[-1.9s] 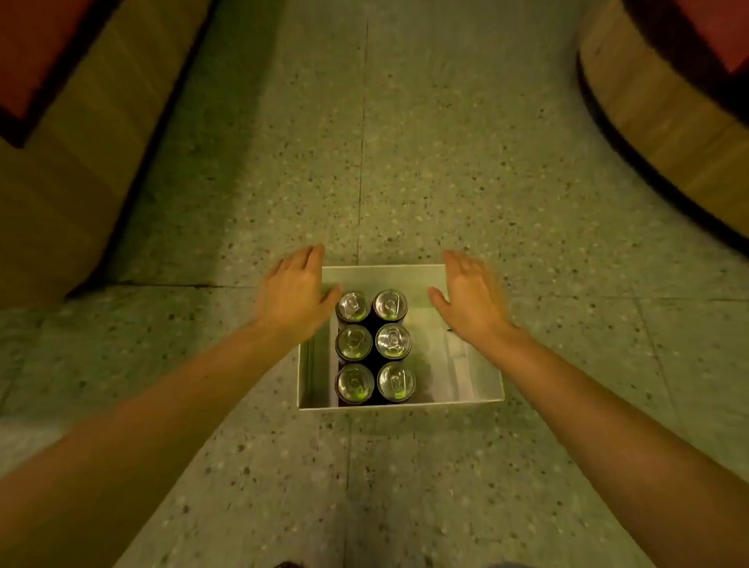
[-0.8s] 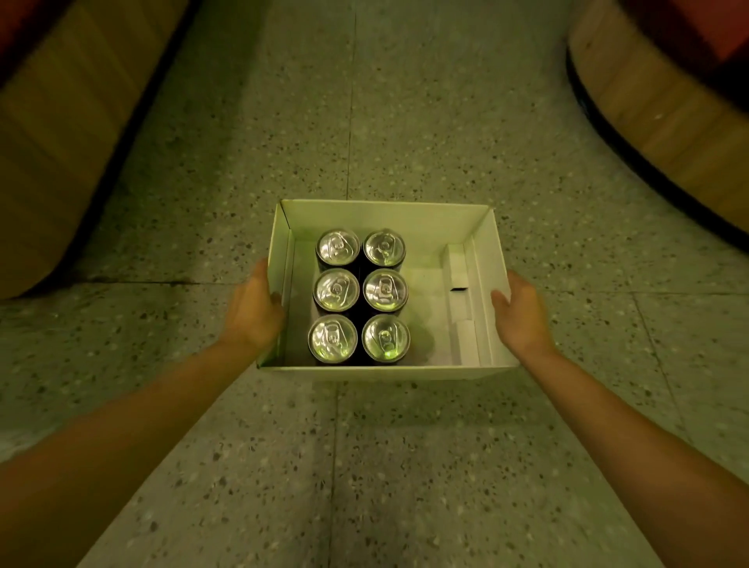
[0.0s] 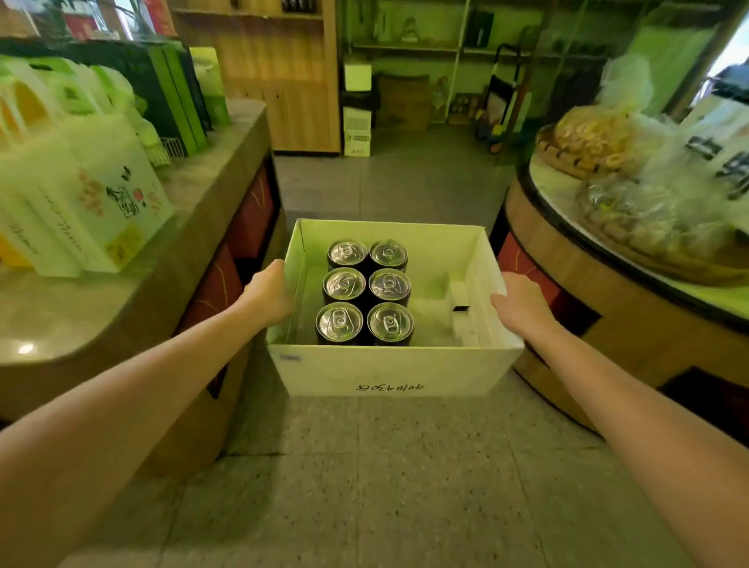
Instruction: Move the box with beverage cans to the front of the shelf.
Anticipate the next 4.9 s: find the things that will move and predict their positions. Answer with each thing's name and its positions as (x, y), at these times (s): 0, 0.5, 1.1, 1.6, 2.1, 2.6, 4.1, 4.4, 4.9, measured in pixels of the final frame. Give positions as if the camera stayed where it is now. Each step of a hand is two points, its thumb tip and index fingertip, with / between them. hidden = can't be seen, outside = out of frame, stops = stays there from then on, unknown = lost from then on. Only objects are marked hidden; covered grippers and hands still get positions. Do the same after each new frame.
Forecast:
white cardboard box: (394, 307) (367, 226) (371, 139) (373, 93) (357, 65) (354, 52) (272, 32) (257, 37) (240, 44)
black Pepsi can: (348, 258) (308, 155) (330, 86) (340, 59) (336, 41) (336, 35) (256, 26) (241, 31) (228, 40)
black Pepsi can: (389, 259) (360, 159) (366, 91) (366, 62) (355, 45) (351, 37) (266, 25) (251, 30) (238, 40)
black Pepsi can: (344, 288) (299, 182) (328, 102) (341, 70) (335, 47) (337, 41) (259, 30) (243, 36) (229, 43)
black Pepsi can: (390, 289) (360, 187) (367, 107) (369, 72) (355, 52) (352, 43) (270, 28) (254, 33) (239, 43)
black Pepsi can: (339, 324) (287, 214) (325, 116) (341, 79) (333, 53) (337, 46) (262, 35) (246, 40) (229, 47)
black Pepsi can: (390, 324) (356, 218) (368, 121) (371, 81) (355, 57) (353, 47) (273, 31) (257, 36) (239, 45)
left hand: (285, 290)/(286, 274) (241, 196)/(248, 194) (281, 122)/(284, 118) (306, 79)/(304, 73) (307, 58)/(306, 49) (313, 47)/(313, 43) (244, 32)/(242, 30) (228, 35)/(225, 33) (214, 43)/(214, 41)
right hand: (498, 288)/(491, 289) (502, 203)/(492, 211) (463, 125)/(459, 131) (435, 85)/(432, 91) (405, 62)/(403, 67) (390, 46)/(387, 50) (294, 27)/(292, 29) (277, 33)/(276, 34) (262, 44)/(263, 44)

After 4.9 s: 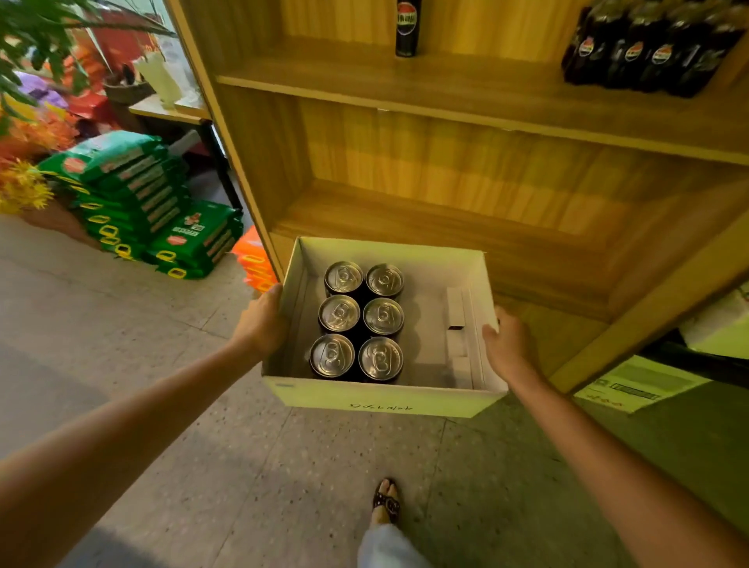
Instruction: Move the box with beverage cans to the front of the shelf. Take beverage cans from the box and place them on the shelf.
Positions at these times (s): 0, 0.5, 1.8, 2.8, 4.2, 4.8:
white cardboard box: (386, 327) (385, 276) (359, 364) stops
black Pepsi can: (344, 281) (358, 255) (348, 347) (346, 350) (346, 341) (327, 268)
black Pepsi can: (384, 283) (386, 259) (363, 351) (359, 355) (359, 346) (347, 269)
black Pepsi can: (339, 316) (350, 271) (342, 358) stops
black Pepsi can: (383, 319) (380, 278) (356, 363) stops
black Pepsi can: (332, 357) (342, 296) (336, 372) stops
black Pepsi can: (380, 360) (373, 305) (351, 379) stops
left hand: (279, 315)/(286, 287) (316, 268)/(320, 249) (324, 352)/(329, 340) (332, 356)/(327, 341) (352, 347)/(349, 333) (336, 271)/(339, 252)
right hand: (486, 321)/(483, 306) (450, 287)/(460, 274) (394, 376)/(400, 372) (384, 371)/(395, 362) (350, 347)/(360, 339) (340, 263)/(350, 253)

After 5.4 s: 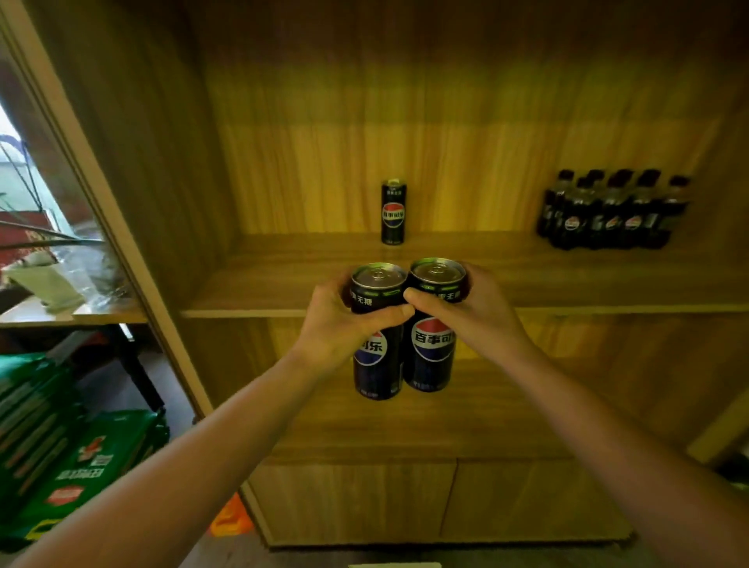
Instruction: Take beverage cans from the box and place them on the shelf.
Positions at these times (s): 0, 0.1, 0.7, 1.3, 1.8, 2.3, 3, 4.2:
black Pepsi can: (378, 331) (378, 307) (406, 239) (392, 227) (394, 228) (394, 231) (394, 229) (397, 221)
black Pepsi can: (433, 326) (434, 299) (443, 239) (424, 230) (423, 229) (424, 232) (423, 230) (425, 220)
left hand: (407, 314)/(393, 277) (410, 280)/(394, 245) (430, 221)/(409, 203) (413, 210)/(391, 198) (416, 213)/(390, 199) (402, 257)/(386, 246) (402, 253)/(376, 239) (345, 392)/(326, 348)
right hand: (403, 295)/(415, 270) (404, 259)/(418, 239) (421, 211)/(437, 205) (406, 206)/(421, 204) (408, 211)/(428, 203) (409, 257)/(425, 243) (411, 253)/(436, 231) (367, 377)/(385, 336)

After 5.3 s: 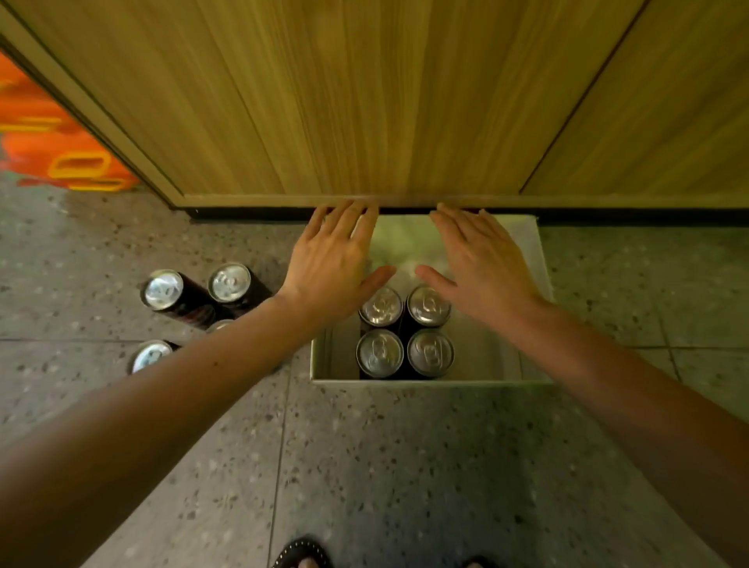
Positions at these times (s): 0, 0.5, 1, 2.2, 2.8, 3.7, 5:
black Pepsi can: (382, 308) (385, 306) (384, 292) hidden hidden hidden hidden
black Pepsi can: (428, 308) (424, 305) (425, 291) hidden hidden hidden hidden
left hand: (395, 270)/(372, 208) (404, 322)/(380, 280) (403, 307)/(375, 261) unknown
right hand: (415, 270)/(434, 214) (399, 323)/(415, 279) (410, 314)/(430, 265) unknown

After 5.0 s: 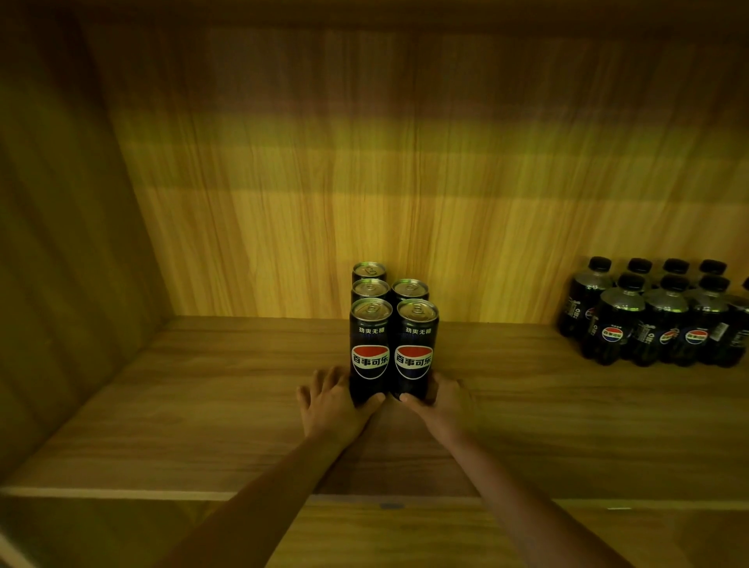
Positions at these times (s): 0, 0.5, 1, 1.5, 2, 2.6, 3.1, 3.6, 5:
black Pepsi can: (371, 351) (374, 317) stops
black Pepsi can: (414, 351) (417, 317) stops
black Pepsi can: outside outside outside outside outside outside outside outside (321, 528)
left hand: (382, 389)/(348, 360) (371, 415)/(333, 366) outside/(262, 474) outside outside outside outside outside (384, 485)/(344, 387)
right hand: (393, 399)/(416, 380) (407, 411)/(446, 369) (341, 564)/(388, 470) outside outside outside outside outside (368, 488)/(422, 407)

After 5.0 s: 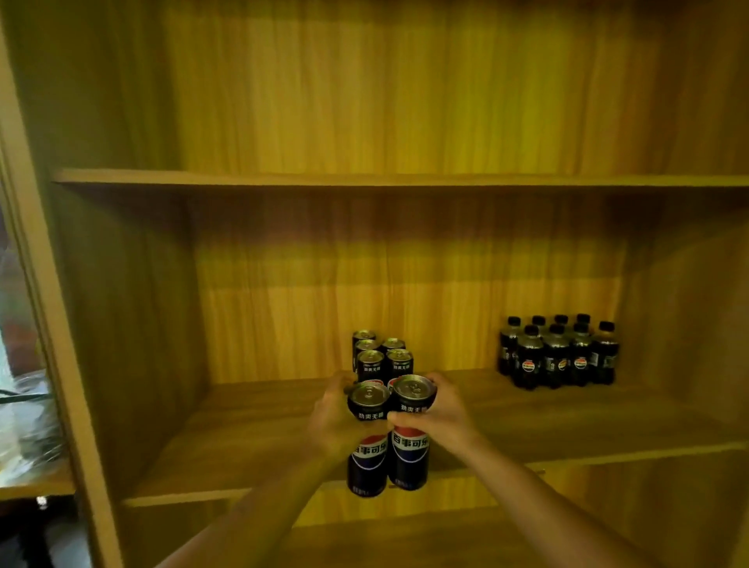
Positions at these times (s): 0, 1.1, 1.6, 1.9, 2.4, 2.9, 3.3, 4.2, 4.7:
black Pepsi can: (369, 438) (378, 402) stops
black Pepsi can: (411, 432) (411, 392) (409, 395) (408, 398) (408, 398) (410, 397) (394, 407) (405, 400) (407, 397)
left hand: (394, 424)/(369, 383) (390, 398)/(374, 372) (397, 413)/(366, 387) (384, 442)/(362, 431) (383, 439)/(361, 430) (374, 444)/(347, 419) (311, 475)/(279, 438) (381, 431)/(361, 410) (378, 428)/(357, 407)
right hand: (387, 421)/(408, 383) (391, 395)/(404, 372) (392, 414)/(412, 384) (396, 442)/(414, 417) (395, 438)/(410, 425) (399, 425)/(423, 399) (380, 412)/(415, 383) (394, 428)/(412, 401) (397, 421)/(419, 392)

